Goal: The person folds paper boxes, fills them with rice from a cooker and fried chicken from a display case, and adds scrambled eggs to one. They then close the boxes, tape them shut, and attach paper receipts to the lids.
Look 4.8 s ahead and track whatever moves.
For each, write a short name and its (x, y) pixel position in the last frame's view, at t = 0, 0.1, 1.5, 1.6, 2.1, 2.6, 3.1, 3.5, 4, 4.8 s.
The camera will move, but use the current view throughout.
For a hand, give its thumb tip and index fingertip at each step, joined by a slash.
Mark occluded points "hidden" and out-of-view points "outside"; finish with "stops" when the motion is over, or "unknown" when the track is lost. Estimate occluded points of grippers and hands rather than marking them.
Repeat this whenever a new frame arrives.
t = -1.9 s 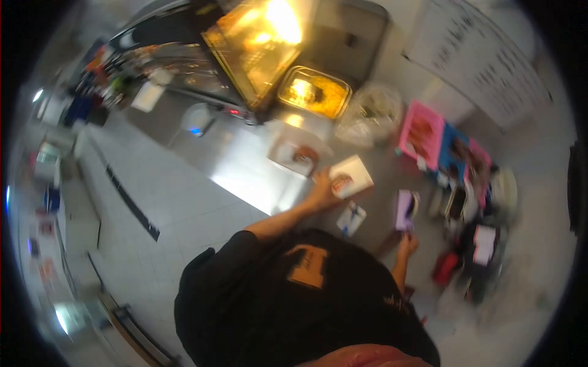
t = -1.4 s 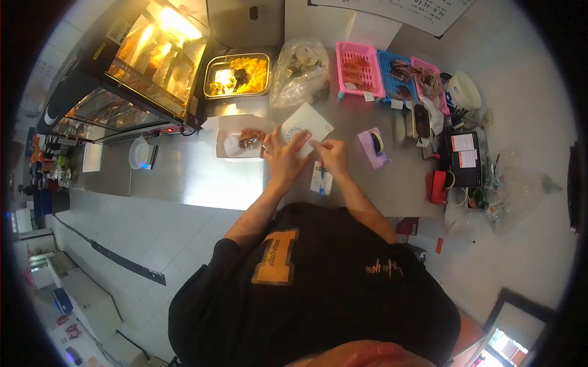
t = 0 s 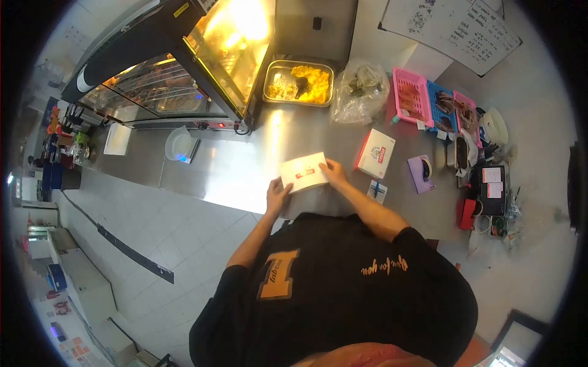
white and red paper food box: (304, 172) (306, 176) (309, 186) (310, 187) (317, 185) (315, 179) (323, 179) (324, 177) (325, 180) (325, 185)
left hand: (291, 184)/(281, 179) (288, 184)/(283, 180) (286, 185)/(286, 181) (291, 189)/(285, 179) (306, 198)/(314, 179) (298, 190)/(300, 172) (303, 178)/(300, 166) (305, 159)/(304, 157) (299, 178)/(301, 175) (302, 181)/(304, 182)
right hand: (319, 163)/(322, 158) (322, 164)/(323, 162) (331, 181)/(334, 175) (331, 183)/(335, 175) (334, 189)/(332, 179) (341, 186)/(334, 179) (346, 180)/(350, 169) (345, 190)/(354, 173) (362, 166)/(365, 172) (347, 171)/(349, 173)

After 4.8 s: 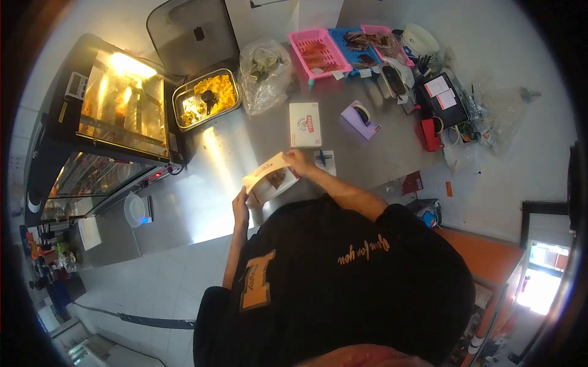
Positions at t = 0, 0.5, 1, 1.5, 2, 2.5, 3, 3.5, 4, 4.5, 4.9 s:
white and red paper food box: (305, 125) (305, 125) (305, 125) (305, 125) (305, 125) (305, 125) (305, 125) (305, 125) (294, 148) hidden hidden
white and red paper food box: (271, 180) (272, 177) (276, 175) (281, 176) (325, 152) (348, 127) (309, 119) (307, 116) (291, 134) (308, 167) (334, 160)
white paper receipt: (325, 162) (325, 162) (325, 162) (325, 162) (325, 162) (325, 162) (325, 165) (319, 118) (290, 139) (304, 166) (339, 158)
blue pen: (322, 160) (322, 160) (322, 160) (322, 160) (322, 160) (322, 160) (322, 160) (322, 160) (322, 160) (381, 120) (418, 96)
left hand: (244, 189)/(249, 187) (263, 198)/(254, 174) (278, 202)/(281, 180) (290, 193)/(276, 178) (336, 168)/(318, 146) (360, 145)/(345, 120) (319, 135)/(299, 114) (298, 107)/(291, 105) (297, 137)/(280, 125) (314, 170)/(292, 160) (344, 162)/(326, 148)
right hand: (282, 157)/(286, 157) (289, 173)/(283, 158) (301, 183)/(293, 175) (374, 121)/(373, 126) (376, 141)/(375, 146) (357, 136)/(360, 141) (334, 154)/(334, 145) (324, 108)/(333, 93) (300, 129)/(300, 130) (353, 154)/(356, 152) (420, 96)/(425, 96)

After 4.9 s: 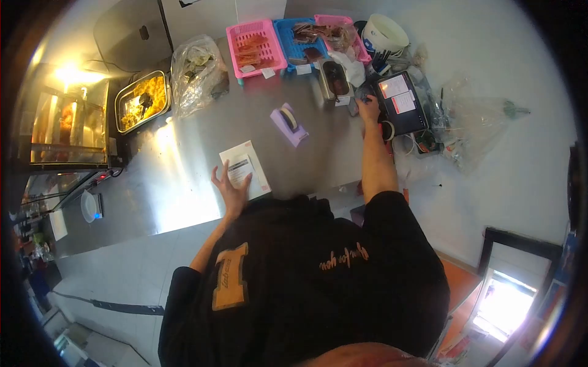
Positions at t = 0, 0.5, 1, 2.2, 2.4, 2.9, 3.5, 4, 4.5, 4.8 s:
white and red paper food box: (245, 171) (245, 171) (245, 171) (245, 171) (245, 171) (244, 172) (233, 168) (221, 168) stops
white paper receipt: (240, 172) (240, 172) (240, 172) (240, 172) (240, 172) (239, 174) (234, 166) (222, 169) stops
small clear plastic bag: hidden hidden hidden hidden hidden hidden hidden (355, 69) (384, 62) (373, 66)
left hand: (249, 176)/(229, 162) (246, 183)/(242, 167) (248, 181)/(241, 165) (242, 191)/(231, 165) (242, 190)/(231, 164) (236, 183)/(219, 161) (237, 169)/(245, 144) (325, 122)/(326, 103) (363, 70)/(355, 59) (361, 66)/(354, 59)
right hand: (363, 98)/(371, 98) (307, 138)/(304, 139) (261, 158)/(265, 160) (293, 146)/(295, 146) (296, 151)/(298, 156) (268, 181)/(279, 177) (334, 100)/(334, 97) (363, 69)/(365, 71) (397, 64)/(395, 64) (374, 66)/(379, 58)

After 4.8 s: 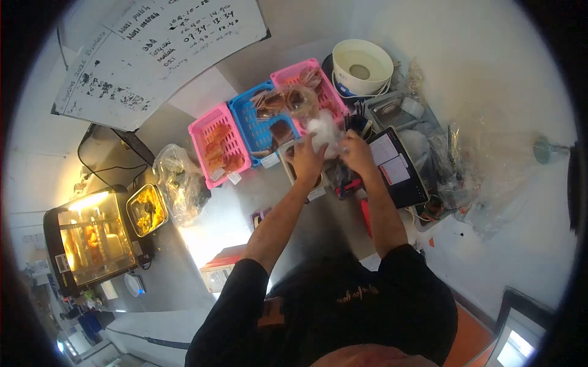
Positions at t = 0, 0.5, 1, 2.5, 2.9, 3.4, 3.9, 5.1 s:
white and red paper food box: (228, 254) (228, 254) hidden hidden (237, 284) (239, 266) stops
white and red paper food box: (221, 274) (221, 274) (221, 274) (227, 272) (224, 285) stops
white paper receipt: (218, 279) (218, 279) (218, 279) (225, 273) (223, 285) (229, 295) (229, 295) hidden
small clear plastic bag: (338, 147) (378, 178) (244, 245) hidden hidden hidden hidden hidden
clear plastic carrier bag: hidden hidden hidden hidden hidden (410, 227) (412, 223) (428, 230)
left hand: (325, 147)/(316, 139) (346, 157)/(337, 144) (232, 246)/(242, 241) (229, 258)/(235, 248) (203, 273)/(222, 267) (214, 279)/(194, 273) (286, 260)/(269, 248) (433, 254)/(450, 239)
right hand: (339, 146)/(345, 130) (400, 144)/(394, 148) (258, 254)/(251, 244) (239, 298)/(252, 281) (219, 270)/(222, 262) (415, 238)/(412, 235) (430, 220)/(426, 220) (425, 220)/(425, 221)

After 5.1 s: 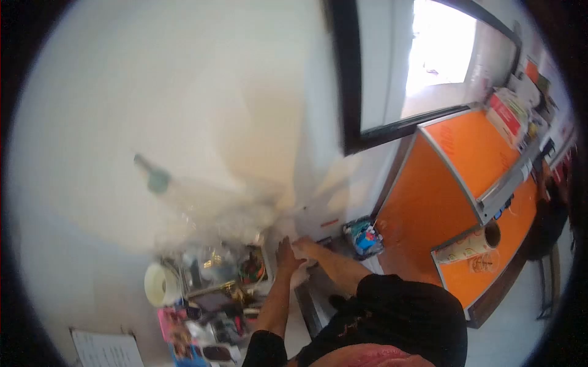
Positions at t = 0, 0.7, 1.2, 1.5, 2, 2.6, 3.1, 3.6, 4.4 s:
clear plastic carrier bag: (292, 252) (294, 248) (267, 316) outside outside outside outside outside outside
left hand: (303, 257)/(289, 239) (272, 253)/(279, 244) (231, 357)/(256, 326) outside outside outside outside outside outside
right hand: (292, 246)/(294, 245) (300, 246)/(288, 244) (293, 296)/(278, 289) (339, 362)/outside outside (331, 363)/(340, 358) outside outside outside

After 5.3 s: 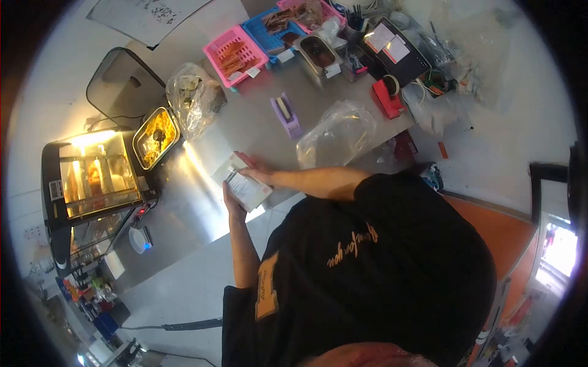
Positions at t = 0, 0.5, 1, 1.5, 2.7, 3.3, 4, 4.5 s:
white and red paper food box: (250, 168) (324, 168) (316, 164) (295, 151) hidden hidden hidden hidden
white and red paper food box: (243, 182) (354, 160) (334, 135) (317, 144) (319, 139) (312, 148) (286, 175) (285, 172)
white paper receipt: (243, 185) (363, 160) (334, 134) (316, 145) (319, 141) (313, 147) (288, 173) hidden
clear plastic carrier bag: (337, 136) (317, 139) (321, 177) (306, 167) (320, 137) (312, 150) (282, 176) (284, 162)
left hand: (223, 182)/(235, 173) (302, 164)/(297, 160) (305, 163)/(308, 160) (283, 165)/(290, 168) (319, 170)/(313, 166) (295, 182)/(285, 188) (271, 211)/(232, 183) (296, 174)/(272, 150)
right hand: (240, 171)/(240, 155) (369, 151)/(351, 152) (351, 132)/(335, 129) (332, 136)/(329, 132) (334, 116)/(343, 108) (329, 110)/(330, 107) (326, 152)/(317, 124) (284, 157)/(281, 147)

